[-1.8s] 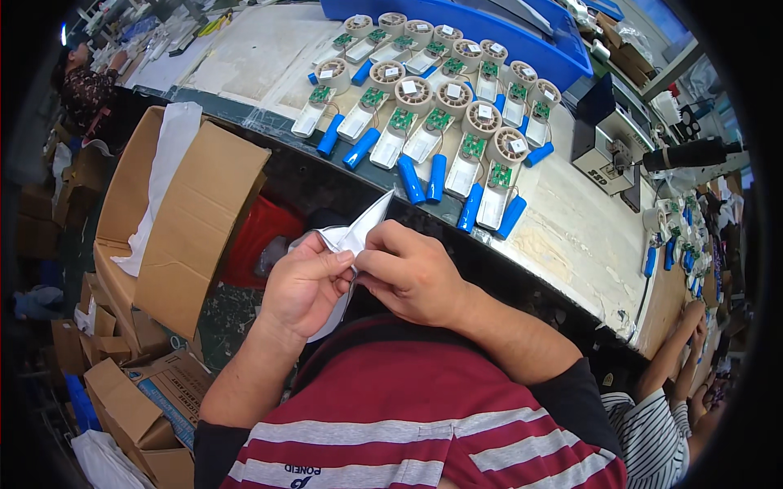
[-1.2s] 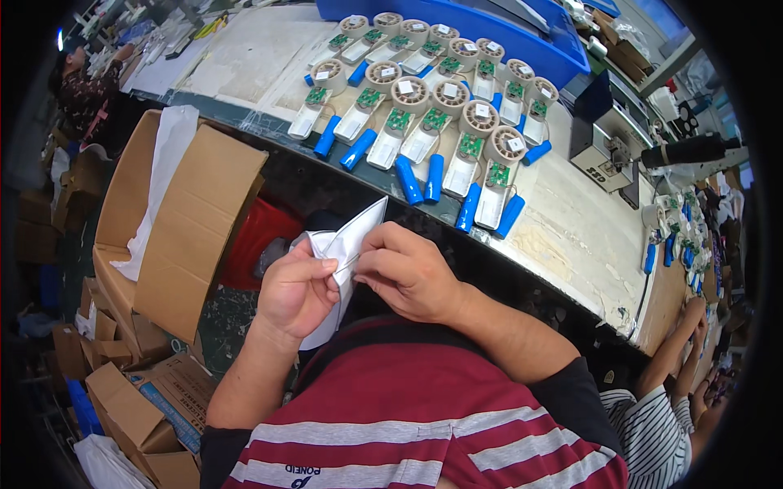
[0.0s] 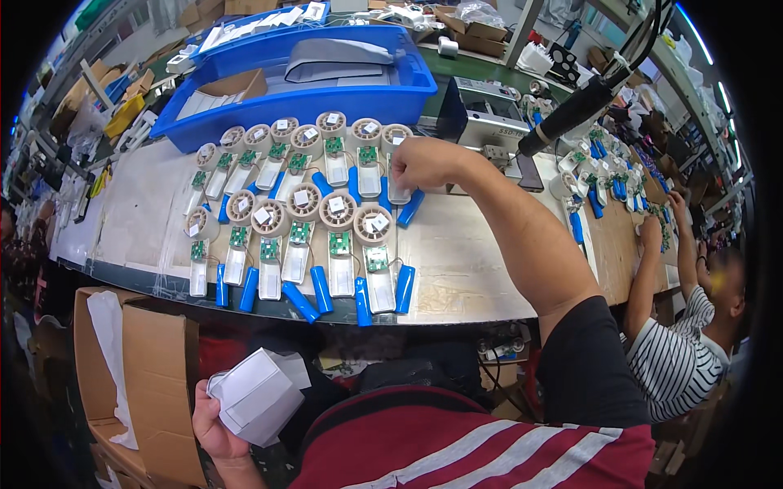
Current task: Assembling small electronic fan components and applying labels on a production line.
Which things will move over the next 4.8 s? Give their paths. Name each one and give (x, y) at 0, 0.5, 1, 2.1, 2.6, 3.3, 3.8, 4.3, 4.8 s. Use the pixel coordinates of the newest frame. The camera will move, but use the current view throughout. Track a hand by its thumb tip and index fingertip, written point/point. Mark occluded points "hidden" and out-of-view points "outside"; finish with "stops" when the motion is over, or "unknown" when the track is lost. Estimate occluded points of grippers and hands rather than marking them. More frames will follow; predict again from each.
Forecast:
white sheet of adhesive labels: (258, 395) (263, 392) (262, 384) (293, 49) (285, 83) stops
white handheld fan body with green circuit board: (376, 258) (376, 258) (376, 258) (376, 258) (376, 258) (380, 253) (414, 247) (399, 255) (394, 256)
blue cylindrical battery: (404, 289) (404, 289) (404, 289) (404, 289) (404, 289) (411, 264) (443, 260) (429, 266) (429, 266)
left hand: (217, 406)/(209, 388) (225, 405)/(222, 376) (230, 415)/(232, 384) (250, 37)/(252, 40) (167, 136)/(175, 131) (374, 299)/(376, 283) (391, 228)/(420, 234) (378, 244)/(399, 234) (371, 243)/(396, 233)
right hand: (405, 186)/(406, 185) (406, 189)/(406, 185) (320, 342)/(316, 337) (494, 225)/(486, 215) (428, 299)/(427, 294) (407, 301)/(403, 295) (439, 304)/(438, 300) (411, 303)/(411, 292) (408, 304)/(407, 294)

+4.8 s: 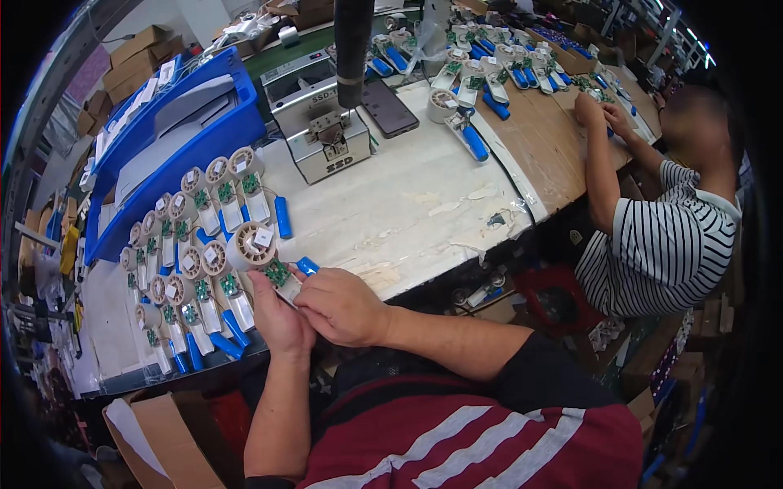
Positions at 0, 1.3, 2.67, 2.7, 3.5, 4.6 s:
white handheld fan body with green circuit board: (276, 273) (275, 274) (254, 300) (254, 300) (246, 301) (229, 304)
blue cylindrical battery: (308, 267) (308, 267) (286, 330) (286, 330) (275, 327) (261, 332)
left hand: (249, 273)/(271, 250) (248, 270)/(277, 250) (224, 294)/(249, 263) (224, 294)/(249, 262) (229, 299)/(254, 266) (254, 290)/(259, 271)
right hand: (308, 311)/(299, 304) (343, 310)/(341, 303) (309, 337)/(275, 314) (308, 336)/(275, 313) (292, 328)/(282, 307) (308, 322)/(297, 320)

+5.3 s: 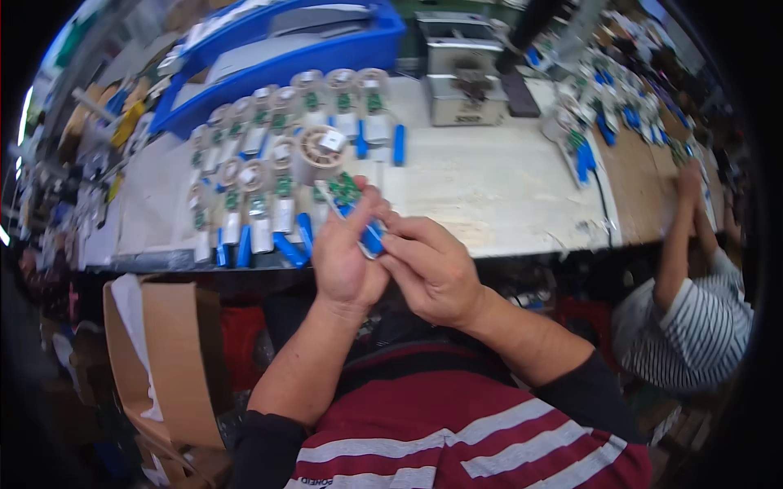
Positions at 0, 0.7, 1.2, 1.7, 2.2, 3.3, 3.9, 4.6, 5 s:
white handheld fan body with green circuit board: (343, 191) (155, 219) (130, 224) (127, 225) (123, 220) stops
white handheld fan body with green circuit board: (284, 186) (284, 186) (284, 186) (284, 186) (284, 186) (341, 191) (360, 179) (354, 179) (377, 169)
blue cylindrical battery: (368, 236) (156, 226) (142, 230) (132, 232) (124, 234) stops
left hand: (366, 201)/(363, 177) (174, 220)/(163, 227) (139, 220)/(130, 235) (132, 220)/(123, 232) (228, 213)/(235, 202) (334, 189)/(342, 180) (367, 154)/(382, 160) (336, 169)/(356, 164) (368, 169)/(384, 167)
right hand: (391, 261)/(382, 245) (427, 229)/(420, 216) (432, 237)/(423, 223) (436, 241)/(426, 224) (413, 236)/(410, 218) (375, 231)/(373, 228) (391, 195)/(389, 188) (365, 216)/(359, 209) (391, 217)/(388, 208)

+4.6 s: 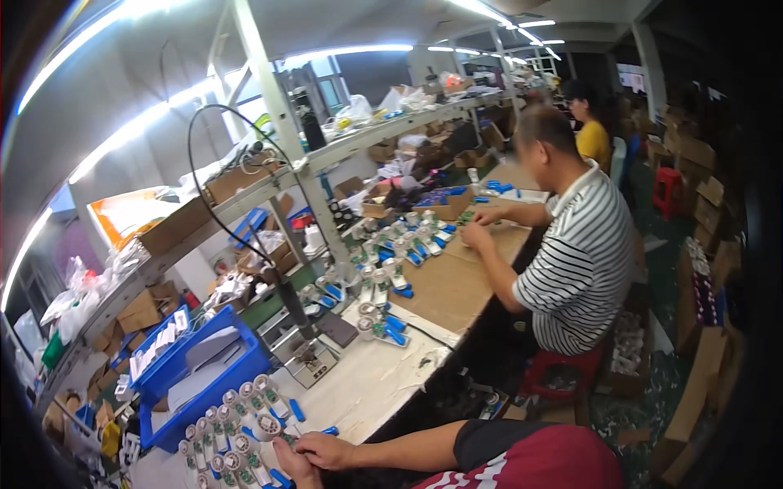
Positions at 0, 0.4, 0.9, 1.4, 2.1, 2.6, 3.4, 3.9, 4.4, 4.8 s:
white handheld fan body with green circuit board: (284, 440) (294, 425) (292, 430) (292, 430) (291, 435) stops
blue cylindrical battery: (328, 433) (328, 433) (328, 433) (328, 433) (328, 433) (328, 433) (328, 433) (328, 433) (324, 444) (312, 452)
left hand: (275, 441)/(284, 433) (290, 432)/(299, 426) (286, 434)/(294, 426) (287, 435)/(295, 427) (279, 438)/(290, 432) (273, 441)/(283, 426) stops
right hand: (305, 456)/(299, 454) (318, 448)/(312, 445) (316, 451)/(308, 448) (317, 452)/(308, 450) (312, 458)/(300, 452) (307, 447)/(304, 445) (313, 439)/(307, 435) (340, 466)/(338, 463) (337, 446)/(326, 442) (323, 456)/(306, 449)

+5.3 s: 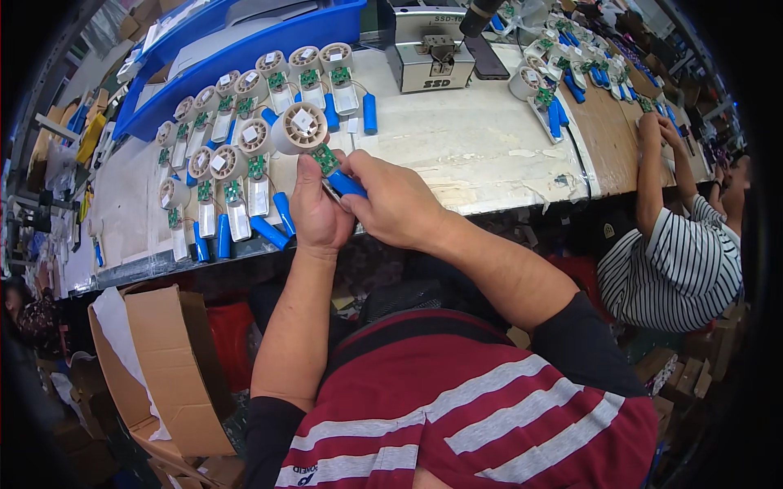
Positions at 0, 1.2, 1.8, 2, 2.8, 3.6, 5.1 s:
left hand: (300, 160)/(328, 136) (332, 163)/(340, 143) (335, 163)/(343, 149) (332, 162)/(342, 151) (318, 151)/(344, 158) (305, 159)/(339, 145) (284, 156)/(314, 132)
right hand: (353, 201)/(346, 170) (364, 202)/(349, 187) (365, 199)/(359, 192) (364, 199)/(358, 192) (365, 197)/(358, 193) (359, 202)/(359, 194) (381, 182)/(364, 178)

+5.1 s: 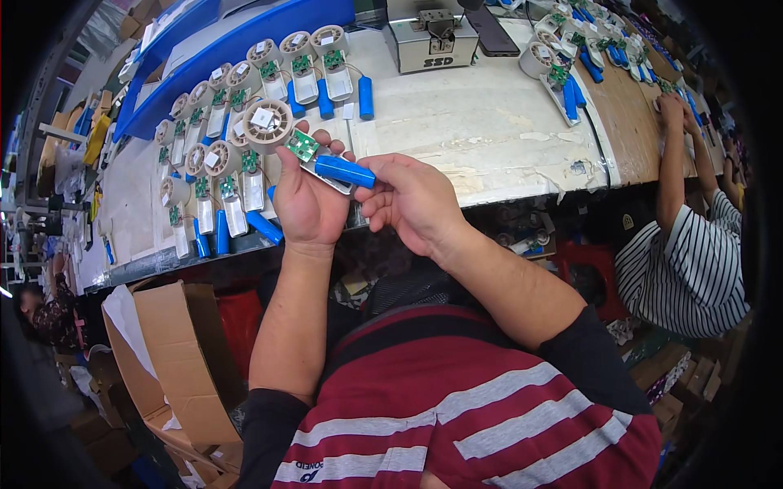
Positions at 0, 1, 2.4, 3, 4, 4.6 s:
left hand: (274, 149)/(303, 121) (279, 142)/(311, 129) (302, 144)/(315, 133) (317, 147)/(322, 136) (334, 157)/(325, 132) (331, 154)/(325, 132)
right hand: (376, 171)/(358, 167) (345, 171)/(350, 168) (337, 182)/(342, 171) (362, 186)/(356, 181) (361, 184)/(362, 179) (356, 184)/(356, 179)

